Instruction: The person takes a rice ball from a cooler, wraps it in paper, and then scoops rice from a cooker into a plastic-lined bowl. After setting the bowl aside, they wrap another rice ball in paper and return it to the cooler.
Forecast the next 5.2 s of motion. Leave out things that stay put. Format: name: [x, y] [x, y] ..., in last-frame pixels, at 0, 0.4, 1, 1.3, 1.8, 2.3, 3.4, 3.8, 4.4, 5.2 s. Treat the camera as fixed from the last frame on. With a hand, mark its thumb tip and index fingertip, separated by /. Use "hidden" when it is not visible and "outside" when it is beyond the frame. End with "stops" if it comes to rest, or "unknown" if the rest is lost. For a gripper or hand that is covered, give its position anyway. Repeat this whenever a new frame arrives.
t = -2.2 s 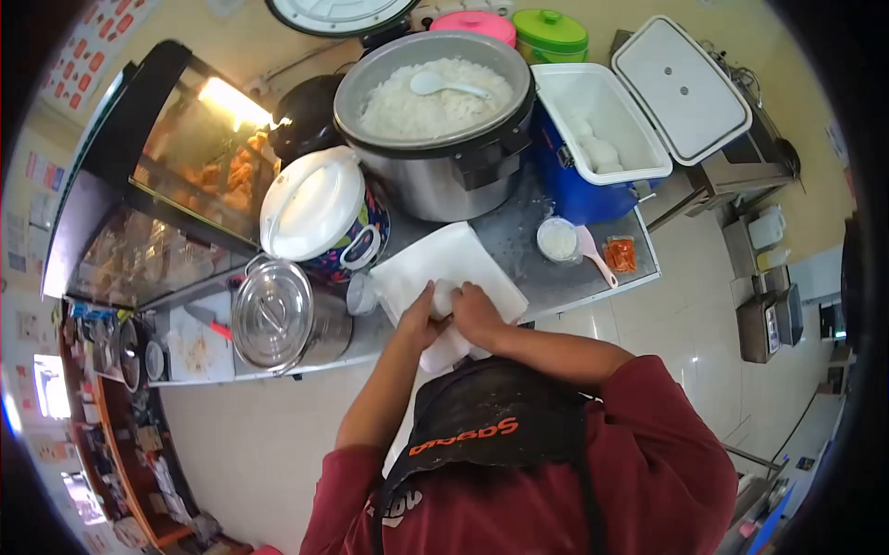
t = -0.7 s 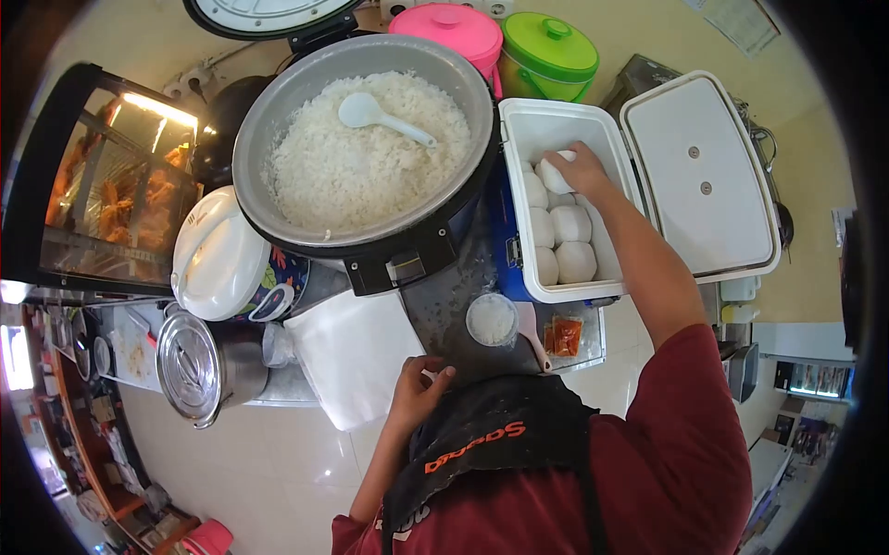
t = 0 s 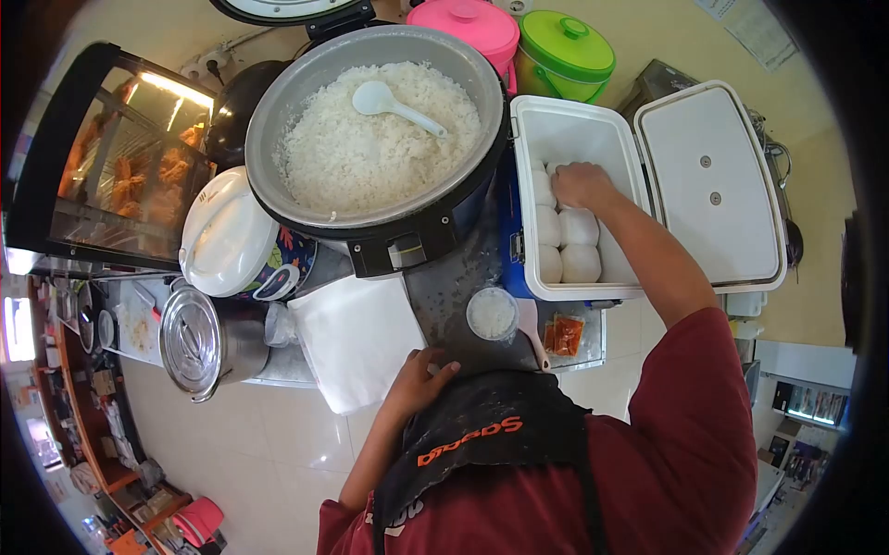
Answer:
paper-wrapped rice ball: [561, 180] [568, 187] [577, 197] stops
plastic-lined small bowl: [492, 314] [492, 314] [495, 314] [457, 349] [392, 346] [340, 342] [446, 301] stops
rice ball: [492, 314] [492, 314] [501, 315] [454, 363] [366, 376] hidden [264, 453] [264, 453] [264, 453] hidden
white wrapping paper sheet: [357, 337] [357, 337] [357, 337] [357, 337] [357, 337] [357, 337] [348, 352] [358, 370] [363, 363] [360, 355]
left hand: [457, 367]/[440, 354] [474, 339]/[458, 328] [503, 342]/[477, 284] [467, 382]/[432, 319] [349, 392]/[334, 364] [344, 397]/[336, 375] [336, 401]/[334, 386] [324, 393]/[329, 389] [325, 390]/[327, 396] [324, 377]/[309, 362]
right hand: [557, 180]/[564, 183] [537, 187]/[530, 180] [565, 149]/[580, 163] [579, 339]/[572, 308] [411, 321]/[375, 330] [342, 363]/[335, 324] [410, 368]/[407, 363] [418, 374]/[421, 366] [419, 342]/[427, 344] [391, 316]/[399, 300]

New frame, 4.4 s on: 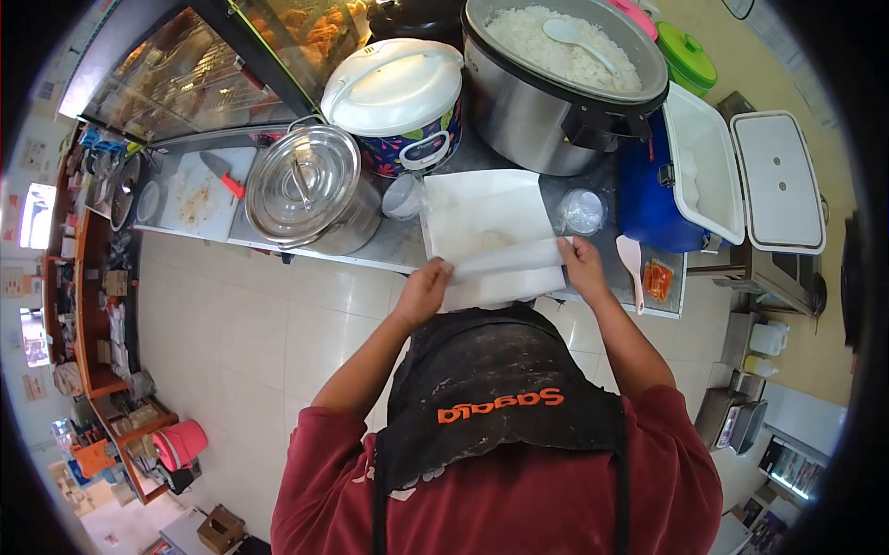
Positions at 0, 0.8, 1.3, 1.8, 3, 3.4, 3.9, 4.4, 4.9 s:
rice ball: [493, 244] hidden hidden [487, 269] [500, 243] [496, 251] [504, 247] [534, 226] [690, 249]
white wrapping paper sheet: [493, 253] [491, 245] [493, 238] [497, 264] [496, 248] [497, 258] [498, 254] [515, 230] [629, 268]
left hand: [451, 269]/[446, 280] [451, 255]/[433, 240] [499, 291]/[491, 251] [491, 289]/[483, 253] [474, 237]/[476, 225] [477, 261]/[473, 251] [503, 233]/[482, 252] [516, 226]/[513, 224] [638, 265]/[637, 231]
right hand: [557, 240]/[557, 248] [535, 210]/[542, 199] [494, 216]/[492, 199] [513, 267]/[509, 258] [524, 259]/[525, 237] [522, 259]/[524, 254] [510, 255]/[514, 257] [531, 245]/[516, 231] [634, 255]/[622, 224]

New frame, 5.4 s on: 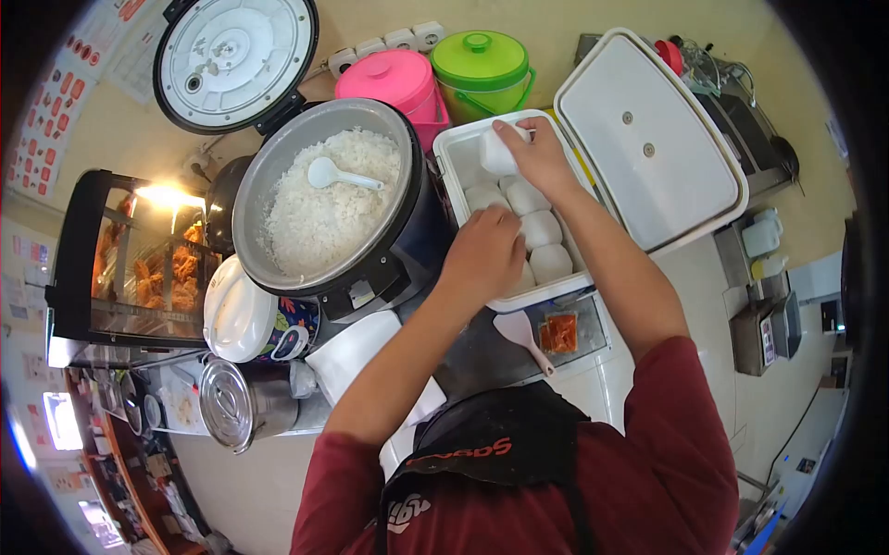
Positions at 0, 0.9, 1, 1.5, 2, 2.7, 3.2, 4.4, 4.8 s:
plastic-lined small bowl: [441, 316] [441, 316] [441, 316] [441, 316] [441, 316] [441, 316] [428, 321] [379, 471] [376, 471]
rice ball: [503, 150] [473, 186] [474, 186] [478, 191] [476, 189] [482, 191] [482, 191] hidden hidden
white wrapping paper sheet: [503, 150] [473, 186] [474, 186] [478, 191] [476, 189] [482, 191] [482, 191] hidden hidden
pale blue rice paddle: [339, 175] [339, 175] [339, 175] [339, 175] [339, 175] [339, 175] [339, 175] [317, 142] [358, 196]
left hand: [517, 242]/[518, 223] [524, 226]/[495, 200] [524, 241]/[495, 211] [508, 325]/[497, 289] [472, 353]/[453, 324] [371, 387]/[348, 378] [360, 394]/[338, 383] [337, 464]/[362, 442] [336, 466]/[360, 444]
right hand: [498, 126]/[521, 124] [469, 164]/[493, 164] [470, 164]/[494, 165] [475, 183]/[495, 185] [472, 200]/[493, 170] [517, 183]/[528, 179] [428, 340]/[423, 298] [322, 141]/[322, 139] [375, 179]/[369, 185]

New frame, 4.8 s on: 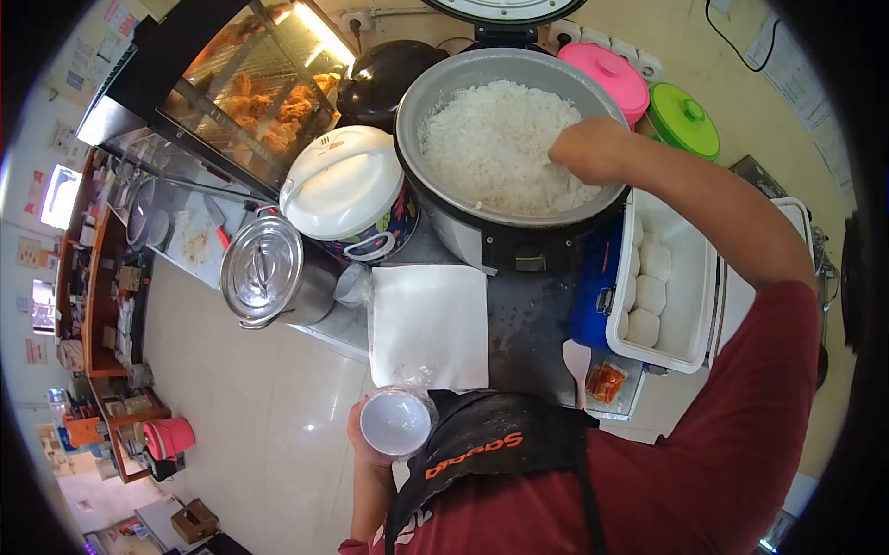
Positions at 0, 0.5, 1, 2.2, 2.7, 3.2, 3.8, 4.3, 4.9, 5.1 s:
plastic-lined small bowl: [394, 422] [394, 420] [390, 421] [384, 390] [384, 394] [345, 302] [487, 110] [401, 118] [366, 145] [375, 151]
pale blue rice paddle: [556, 165] [539, 165] [538, 161] [558, 125] [515, 173] [529, 178] [508, 105] [512, 107] [520, 198] [542, 195]
rice ball: hidden hidden hidden hidden hidden hidden hidden [400, 111] [365, 142] [372, 149]
left hand: [357, 398]/[394, 388] [356, 397]/[394, 385] [356, 402]/[387, 390] [343, 371]/[385, 354] [341, 377]/[383, 357] [282, 315]/[326, 270] [445, 91]/[485, 81] [349, 116]/[407, 85] [321, 145]/[374, 111] [325, 148]/[378, 119]
right hand: [589, 166]/[573, 164] [564, 169]/[562, 169] [567, 166]/[555, 166] [583, 136]/[575, 129] [535, 174]/[516, 170] [552, 180]/[563, 178] [578, 130]/[542, 108] [545, 115]/[521, 106] [553, 194]/[527, 200] [568, 192]/[553, 199]

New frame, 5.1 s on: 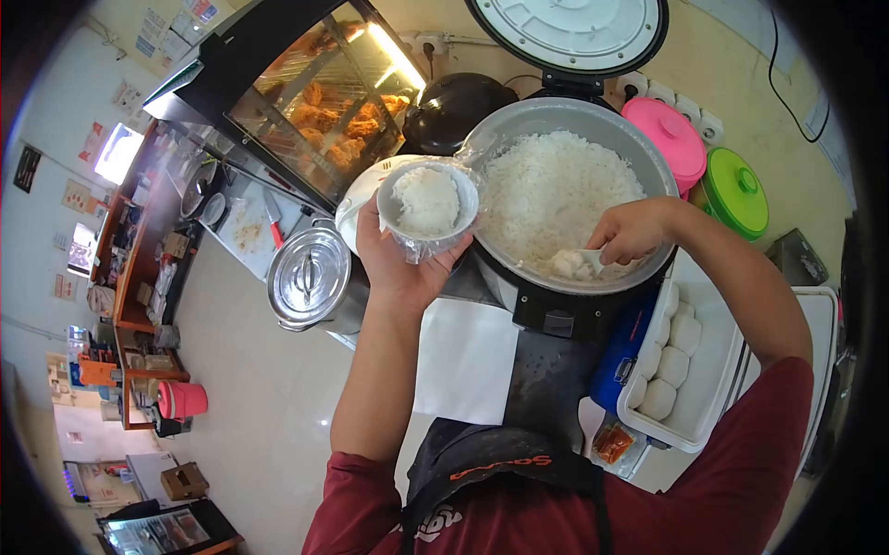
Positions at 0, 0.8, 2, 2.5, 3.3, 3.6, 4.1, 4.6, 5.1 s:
plastic-lined small bowl: [428, 204] [530, 178] [451, 207] [519, 187] [541, 219] [536, 218] [552, 216] [465, 245] [450, 373]
pale blue rice paddle: [583, 259] [536, 182] [591, 262] [560, 152] [548, 208] [614, 162] [554, 211] [583, 137] [537, 231]
rice ball: [426, 200] [523, 174] [448, 202] [516, 183] [534, 217] [533, 211] [542, 213] [466, 238] [462, 367]
left hand: [382, 192]/[436, 170] [495, 149]/[535, 143] [403, 184]/[450, 167] [461, 164]/[503, 147] [494, 177]/[550, 181] [481, 175]/[547, 170] [498, 175]/[553, 166] [405, 221]/[468, 195] [424, 349]/[424, 325]
right hand: [608, 262]/[593, 265] [599, 245]/[572, 186] [613, 264]/[599, 265] [602, 217]/[586, 164] [631, 260]/[580, 214] [673, 199]/[658, 223] [618, 244]/[622, 251] [621, 165]/[624, 188] [478, 347]/[429, 346]

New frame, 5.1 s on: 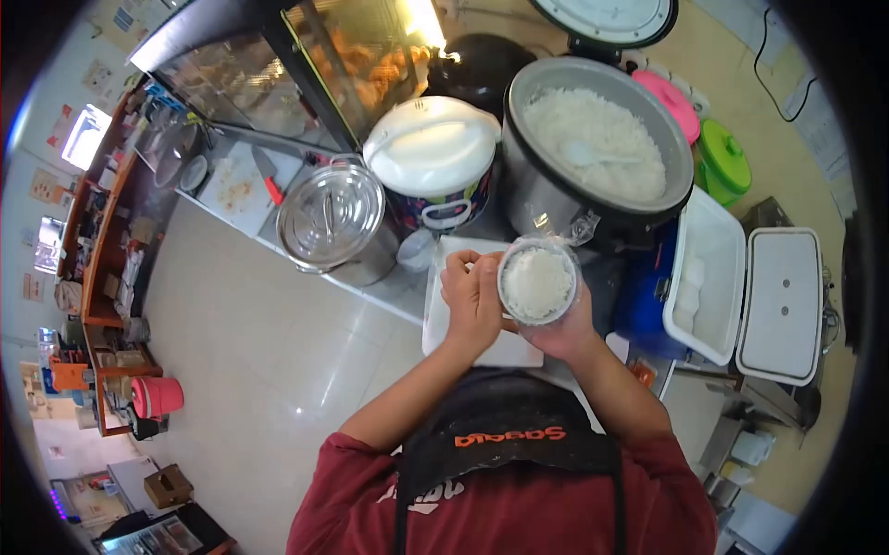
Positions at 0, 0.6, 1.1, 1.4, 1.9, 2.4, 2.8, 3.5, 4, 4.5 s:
plastic-lined small bowl: [538, 282] [471, 295] [529, 291] [471, 346] [424, 349] [460, 358] [468, 356] [472, 361] [455, 361] [459, 361]
pale blue rice paddle: [594, 155] [594, 155] [594, 155] [594, 155] [588, 154] [604, 89] [562, 101] [570, 100] [577, 100] hidden
rice ball: [538, 282] [504, 291] [487, 296] stops
left hand: [490, 271]/[484, 248] [444, 328]/[442, 297] [444, 324]/[439, 294] [445, 280]/[508, 305] [383, 306]/[441, 308] [413, 324]/[471, 319] [421, 325]/[479, 317] [425, 329]/[477, 323] [407, 335]/[455, 324] [411, 337]/[460, 323]
right hand: [563, 252]/[516, 254] [468, 316]/[478, 280] [518, 282]/[529, 265] [547, 261]/[543, 284] [629, 155]/[622, 150] [620, 97]/[613, 88] [584, 100]/[573, 97] [552, 128]/[548, 129] [599, 90]/[591, 91] [597, 161]/[587, 164]

